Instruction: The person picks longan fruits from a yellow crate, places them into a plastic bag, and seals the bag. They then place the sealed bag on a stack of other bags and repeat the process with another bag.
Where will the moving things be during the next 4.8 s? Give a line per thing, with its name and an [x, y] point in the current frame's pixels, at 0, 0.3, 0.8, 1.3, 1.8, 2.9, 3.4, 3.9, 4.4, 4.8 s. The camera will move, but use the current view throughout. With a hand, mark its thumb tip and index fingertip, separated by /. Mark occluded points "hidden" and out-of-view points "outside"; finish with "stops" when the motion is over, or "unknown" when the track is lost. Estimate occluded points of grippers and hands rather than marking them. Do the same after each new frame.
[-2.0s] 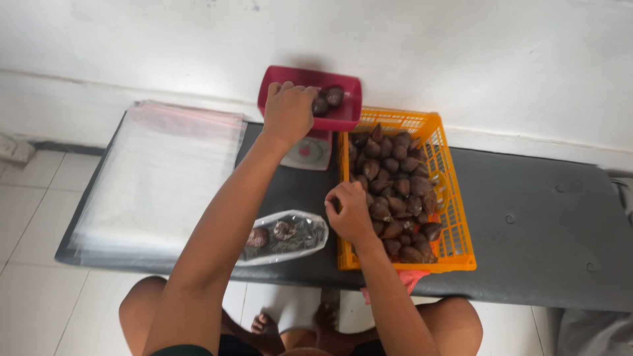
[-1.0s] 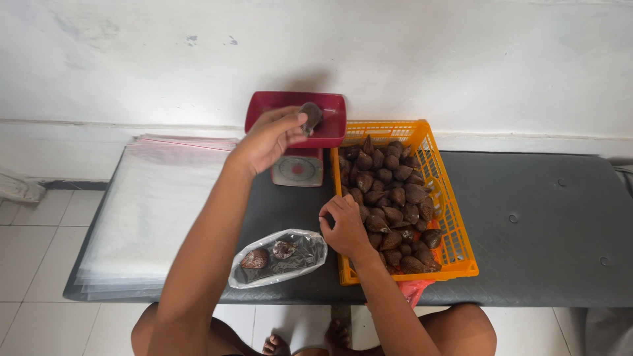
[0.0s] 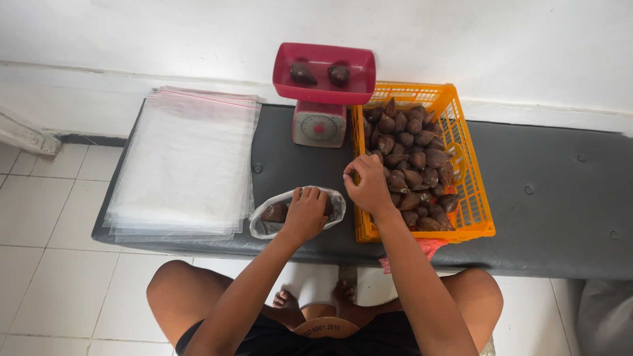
brown fruit with white blemishes: [338, 74] [338, 74] [349, 66] [351, 53] [327, 50] [299, 119] [284, 149] [281, 174] [282, 184] [284, 186]
left hand: [325, 218]/[323, 200] [335, 148]/[332, 140] [337, 77]/[350, 68] [354, 38]/[348, 45] [326, 34]/[323, 40] [279, 118]/[294, 110] [267, 152]/[284, 154] [271, 183]/[270, 164] [279, 195]/[273, 174] [279, 196]/[276, 177]

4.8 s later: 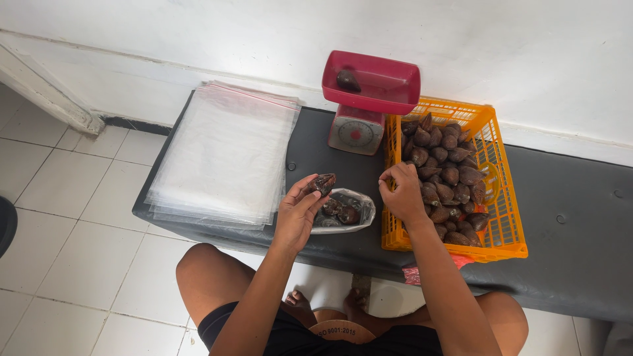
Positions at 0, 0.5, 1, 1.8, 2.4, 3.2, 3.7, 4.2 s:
brown fruit with white blemishes: [321, 185] [336, 189] [352, 198] [468, 202] [486, 207] [597, 278] hidden hidden
left hand: [317, 194]/[315, 175] [329, 195]/[331, 192] [342, 206]/[340, 195] [303, 196]/[306, 200] [408, 229]/[416, 217] [550, 275]/[575, 254] [564, 267]/[577, 256] [558, 260]/[571, 252]
right hand: [382, 181]/[383, 182] [353, 203]/[354, 189] [345, 211]/[355, 194] [454, 208]/[473, 198] [479, 219]/[494, 204] [579, 276]/[600, 284] outside unknown

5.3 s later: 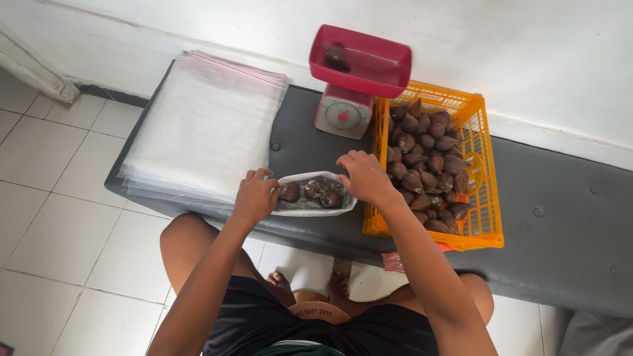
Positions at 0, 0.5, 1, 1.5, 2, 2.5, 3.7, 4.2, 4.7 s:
left hand: [278, 190]/[277, 191] [269, 191]/[279, 184] [305, 180]/[309, 178] [311, 181]/[308, 179] [310, 179]/[305, 179] [308, 180]/[308, 181] [299, 182]/[315, 172] [316, 186]/[328, 170] [281, 186]/[294, 166]
right hand: [341, 177]/[340, 165] [348, 185]/[346, 175] [346, 183]/[345, 177] [345, 183]/[343, 178] [345, 183]/[343, 177] [345, 183]/[344, 179] [328, 172]/[330, 170] [326, 170]/[328, 170] [331, 185]/[332, 186]

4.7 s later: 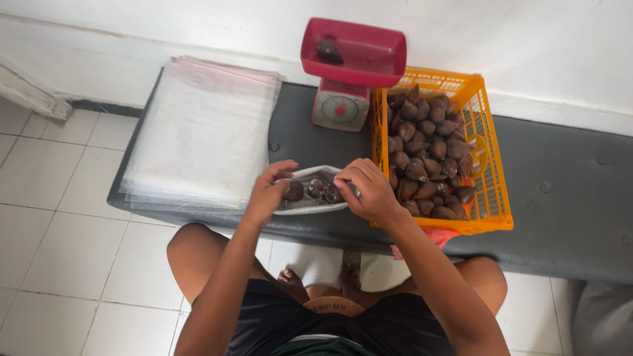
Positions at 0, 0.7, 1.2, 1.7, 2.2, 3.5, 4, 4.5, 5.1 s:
dark brown pointed fruit: [328, 51] [328, 51] [328, 51] [328, 51] [328, 51] [308, 200] [314, 196] stops
left hand: [285, 188]/[297, 167] [269, 192]/[278, 174] [265, 186]/[273, 170] [275, 179]/[276, 182] [274, 177]/[282, 184] [302, 206]/[304, 196] [309, 212]/[316, 196] [313, 204]/[302, 213] [280, 202]/[285, 199]
right hand: [336, 183]/[336, 184] [368, 238]/[372, 241] [339, 255]/[340, 250] [349, 195]/[350, 199] [357, 83]/[356, 84] [314, 209]/[308, 191] [383, 164]/[387, 153] [433, 149]/[435, 138] [440, 132]/[439, 132]

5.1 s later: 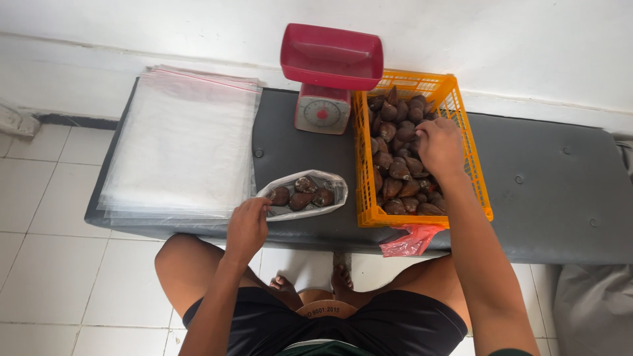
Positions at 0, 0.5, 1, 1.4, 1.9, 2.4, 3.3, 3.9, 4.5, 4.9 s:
clear plastic bag: [302, 196] [292, 196] [296, 195] [297, 195] [295, 200] [293, 205] [294, 185] [283, 169] [287, 171] [288, 169]
brown teardrop-shaped fruit: [322, 198] [322, 198] [322, 198] [322, 198] [319, 194] [317, 202] [321, 180] [311, 172] [316, 177] hidden
dark brown pointed fruit: [300, 201] [300, 201] [300, 201] [300, 201] [296, 204] [293, 211] [285, 198] [279, 187] [282, 181] hidden
brown teardrop-shaped fruit: [418, 141] [307, 184] [308, 185] [308, 185] [299, 189] [299, 195] [302, 182] [291, 174] [295, 173] hidden
left hand: [265, 208]/[270, 205] [282, 229]/[287, 221] [252, 202]/[252, 214] [262, 210]/[251, 201] [262, 209]/[263, 209] [250, 206]/[256, 211] [230, 193]/[233, 188] [223, 169]/[229, 170] [234, 175]/[231, 167] [223, 173]/[223, 169]
right hand: [418, 132]/[418, 131] [317, 180]/[320, 179] [328, 172]/[327, 168] [335, 188]/[342, 179] [321, 181]/[331, 173] [328, 187]/[326, 181] [351, 169]/[344, 164] [333, 155]/[330, 157] [334, 161]/[334, 151] [354, 155]/[348, 153]

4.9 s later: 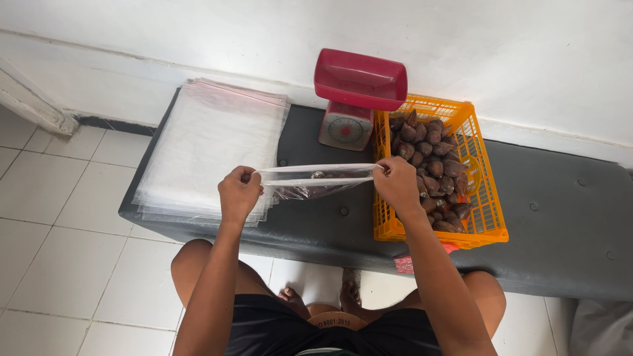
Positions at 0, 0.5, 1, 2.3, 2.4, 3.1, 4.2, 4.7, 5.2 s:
clear plastic bag: [316, 182] [318, 180] [312, 196] [327, 199] [327, 200] [329, 186] [333, 185] [332, 190] [329, 189]
left hand: [258, 180]/[258, 177] [273, 176]/[275, 173] [252, 193]/[253, 188] [277, 190]/[277, 185] [267, 190]/[270, 184] [268, 177]/[273, 179] [288, 185]/[285, 181] [277, 183]/[277, 180] [264, 174]/[268, 171]
right hand: [380, 172]/[375, 170] [363, 171]/[360, 168] [372, 182]/[367, 180] [380, 181]/[381, 176] [391, 181]/[388, 177] [394, 174]/[387, 177] [385, 180]/[382, 176] [384, 181]/[388, 177] [398, 175]/[393, 170]

